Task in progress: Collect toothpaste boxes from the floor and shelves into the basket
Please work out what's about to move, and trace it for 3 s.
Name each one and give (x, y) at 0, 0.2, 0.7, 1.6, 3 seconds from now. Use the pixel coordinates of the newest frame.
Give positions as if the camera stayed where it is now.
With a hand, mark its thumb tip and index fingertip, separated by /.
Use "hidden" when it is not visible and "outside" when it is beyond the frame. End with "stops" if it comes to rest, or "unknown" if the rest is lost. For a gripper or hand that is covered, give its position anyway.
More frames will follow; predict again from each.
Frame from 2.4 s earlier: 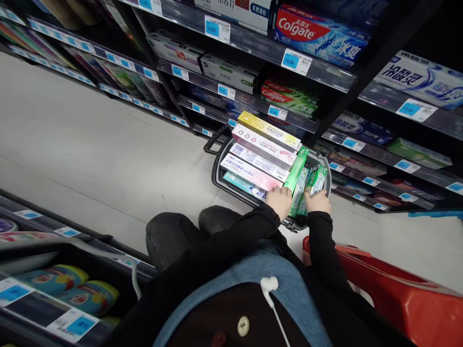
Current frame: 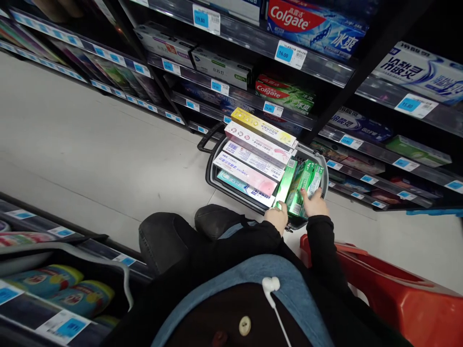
green and white toothpaste box: (312, 185) (311, 187) (311, 183) (307, 193) (307, 193)
white and pink toothpaste box with QR code: (258, 143) (258, 143) (258, 143) (258, 143) (242, 104)
left hand: (284, 214)/(280, 199) (277, 212)/(278, 198) (281, 207)/(283, 188) unknown
right hand: (302, 188)/(320, 188) (311, 186)/(316, 190) (293, 185)/(324, 178) (324, 188)/(329, 188) (279, 132)/(278, 123)

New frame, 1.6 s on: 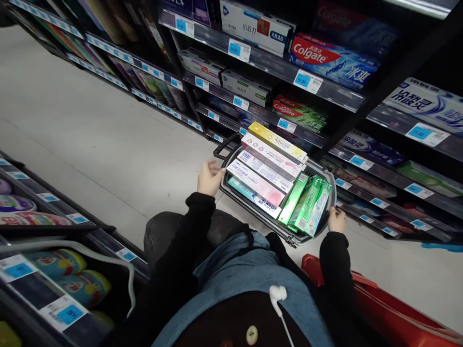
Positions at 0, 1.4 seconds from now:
white and pink toothpaste box with QR code: (271, 156) (261, 119)
right hand: (333, 205)/(338, 206) (292, 146)/(291, 138)

